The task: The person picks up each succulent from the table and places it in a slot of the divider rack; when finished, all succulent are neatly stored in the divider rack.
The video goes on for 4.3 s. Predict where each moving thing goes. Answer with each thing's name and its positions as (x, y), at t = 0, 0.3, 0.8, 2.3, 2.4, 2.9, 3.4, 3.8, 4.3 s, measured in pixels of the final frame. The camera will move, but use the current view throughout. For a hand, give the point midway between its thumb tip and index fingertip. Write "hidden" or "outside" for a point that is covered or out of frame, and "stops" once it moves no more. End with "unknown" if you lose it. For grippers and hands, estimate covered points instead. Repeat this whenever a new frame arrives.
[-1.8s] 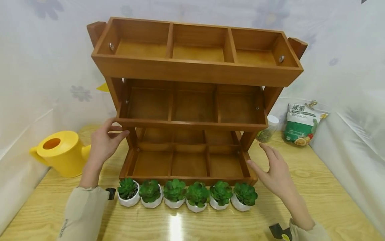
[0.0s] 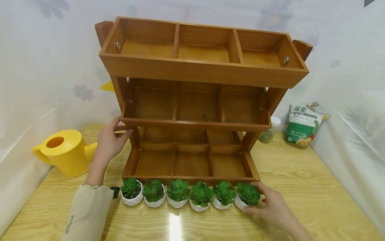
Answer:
green succulent in white pot: (247, 197) (246, 196) (247, 196) (240, 161) (238, 158) (227, 155) (222, 156) (221, 157) (223, 159)
right hand: (247, 196) (246, 196) (248, 197) (244, 157) (241, 154) (229, 150) (222, 151) (222, 154) (225, 157)

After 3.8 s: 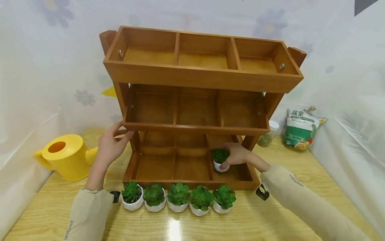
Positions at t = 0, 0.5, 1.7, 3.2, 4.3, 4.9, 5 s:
green succulent in white pot: (223, 199) (223, 199) (223, 199) (225, 200) (235, 193) (222, 167) (218, 163)
right hand: (222, 157) (225, 160) (232, 191) (225, 202) (236, 193) (225, 166) (221, 163)

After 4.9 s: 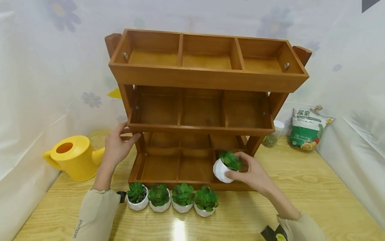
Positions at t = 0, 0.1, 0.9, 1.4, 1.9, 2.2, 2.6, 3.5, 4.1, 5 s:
green succulent in white pot: (227, 167) (223, 164) (199, 158) (192, 162) (192, 164) (193, 165) (197, 166) stops
right hand: (230, 167) (225, 164) (201, 156) (194, 160) (196, 163) (197, 164) (203, 164) (211, 186) (213, 200) (206, 208)

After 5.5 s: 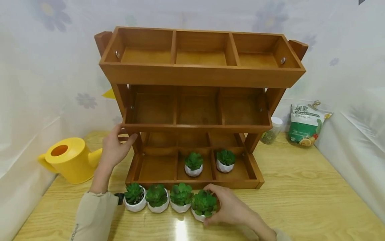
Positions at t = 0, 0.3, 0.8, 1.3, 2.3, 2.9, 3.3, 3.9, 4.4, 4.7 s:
green succulent in white pot: (203, 206) (204, 205) (205, 205) (207, 191) (179, 165) (166, 159) (156, 160) (154, 162) (155, 164) (157, 164)
right hand: (203, 208) (204, 207) (206, 207) (208, 191) (182, 164) (168, 157) (158, 161) (157, 160) (160, 165) (163, 160)

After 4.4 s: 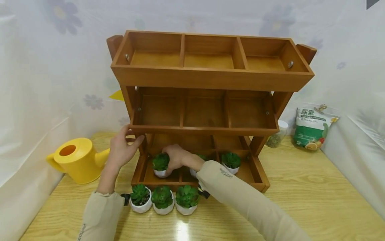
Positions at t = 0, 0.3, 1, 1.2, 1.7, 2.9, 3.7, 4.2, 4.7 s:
green succulent in white pot: (186, 199) (186, 199) (186, 199) (186, 199) (186, 199) (188, 201) (190, 204) (190, 202) (210, 156)
right hand: (165, 167) (169, 162) (187, 176) (193, 179) (199, 190) (189, 201) (190, 205) (191, 201) (212, 157)

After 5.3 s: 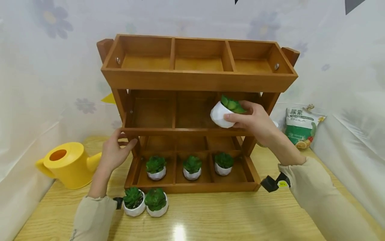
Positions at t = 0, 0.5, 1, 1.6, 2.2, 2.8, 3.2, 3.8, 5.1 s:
green succulent in white pot: (226, 112) (236, 106) (233, 109) (234, 116) stops
right hand: (229, 112) (238, 102) (235, 108) (238, 114) (245, 127) (203, 171) (177, 188) (163, 201) (159, 210)

